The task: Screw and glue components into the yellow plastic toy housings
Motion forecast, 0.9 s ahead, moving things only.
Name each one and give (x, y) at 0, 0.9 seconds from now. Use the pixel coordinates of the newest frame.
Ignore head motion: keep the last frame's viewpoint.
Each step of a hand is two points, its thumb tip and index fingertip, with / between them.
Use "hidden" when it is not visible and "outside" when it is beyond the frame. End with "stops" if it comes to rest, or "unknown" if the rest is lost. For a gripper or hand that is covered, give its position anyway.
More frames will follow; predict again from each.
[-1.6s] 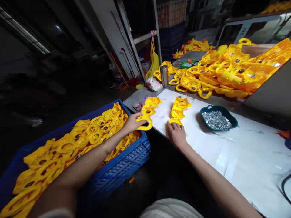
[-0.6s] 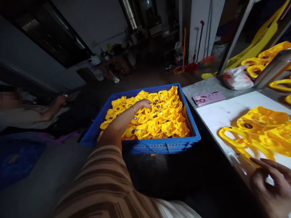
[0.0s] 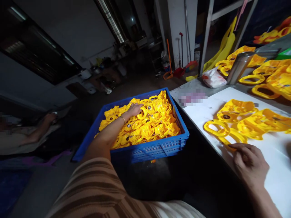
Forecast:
pair of yellow toy housings: (146, 111) (210, 98)
left hand: (141, 109)/(143, 105) (194, 96)/(198, 92)

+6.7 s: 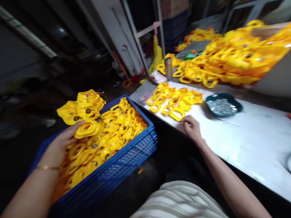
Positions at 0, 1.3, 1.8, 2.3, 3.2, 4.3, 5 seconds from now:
yellow plastic toy housing: (75, 117) (173, 96) (181, 92) (238, 137) (243, 138) (248, 135) (248, 135)
yellow plastic toy housing: (90, 110) (196, 96) (215, 96) (287, 160) outside outside outside
small round speaker with wires: (88, 111) (193, 98) (211, 99) (283, 159) outside outside (288, 158)
small round speaker with wires: (76, 119) (177, 98) (189, 98) (246, 137) (248, 137) stops
left hand: (90, 116)/(91, 122) (191, 109)/(186, 105) (206, 110)/(200, 107) (252, 152)/(236, 155) (253, 160)/(226, 144) outside (285, 165)/(286, 147)
right hand: (187, 124)/(182, 123) (198, 115)/(197, 108) (217, 120)/(216, 111) outside outside outside outside

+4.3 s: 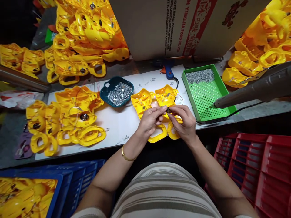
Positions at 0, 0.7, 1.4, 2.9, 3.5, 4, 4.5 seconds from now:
left hand: (169, 107)/(166, 111) (168, 118)/(163, 105) (168, 114)/(162, 107) (166, 114)/(164, 109) (166, 114)/(162, 109) (165, 115)/(161, 110) (170, 121)/(172, 119)
right hand: (171, 116)/(169, 109) (171, 112)/(170, 109) (172, 112)/(170, 110) (171, 113)/(169, 111) (175, 112)/(172, 109) (184, 105)/(182, 107) (171, 119)/(172, 118)

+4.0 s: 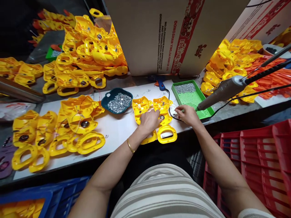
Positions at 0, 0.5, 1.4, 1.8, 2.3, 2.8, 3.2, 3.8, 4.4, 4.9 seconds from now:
left hand: (161, 120)/(157, 116) (165, 124)/(167, 122) (168, 145)/(165, 132) (167, 143)/(165, 132) (171, 142)/(166, 133) (141, 121)/(139, 116) (144, 118)/(145, 119) (147, 120)/(144, 117) (136, 118)/(136, 116) (142, 127)/(136, 113)
right hand: (175, 110)/(174, 113) (167, 120)/(167, 120) (167, 124)/(167, 124) (166, 124)/(167, 125) (172, 132)/(168, 130) (148, 119)/(149, 119) (148, 121)/(148, 117) (147, 125)/(147, 122) (144, 122)/(144, 119) (142, 121)/(144, 119)

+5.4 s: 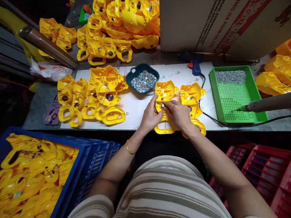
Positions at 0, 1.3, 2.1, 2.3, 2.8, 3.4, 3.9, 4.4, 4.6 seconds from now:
left hand: (162, 113)/(158, 96) (162, 109)/(161, 95) (160, 110)/(158, 97) (160, 111)/(159, 98) (168, 113)/(172, 103) (157, 109)/(153, 102) (163, 124)/(159, 120) (163, 123)/(161, 119) (164, 126)/(162, 121)
right hand: (164, 107)/(164, 105) (165, 108)/(164, 104) (181, 97)/(179, 97) (179, 116)/(181, 119) (172, 119)/(172, 121) (170, 116)/(168, 116) (165, 114)/(165, 115) (171, 126)/(164, 116) (171, 122)/(167, 118)

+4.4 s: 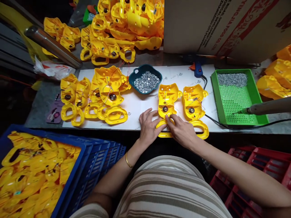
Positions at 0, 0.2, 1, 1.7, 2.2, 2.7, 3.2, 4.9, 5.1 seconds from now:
yellow plastic toy housing: (167, 110) (169, 112) (173, 115) (177, 118) (177, 119) (177, 118) (177, 119) (175, 117) (172, 117)
left hand: (165, 124)/(163, 120) (166, 127)/(164, 122) (170, 103)/(172, 104) (175, 107)/(176, 109) (176, 110)/(176, 112) (179, 111)/(174, 102) (178, 107)/(176, 105) (178, 106)/(179, 104) (177, 104)/(179, 103)
right hand: (173, 127)/(166, 117) (173, 124)/(169, 119) (178, 102)/(176, 97) (179, 106)/(177, 105) (181, 104)/(180, 105) (180, 107)/(179, 106) (183, 106)/(182, 107) unknown

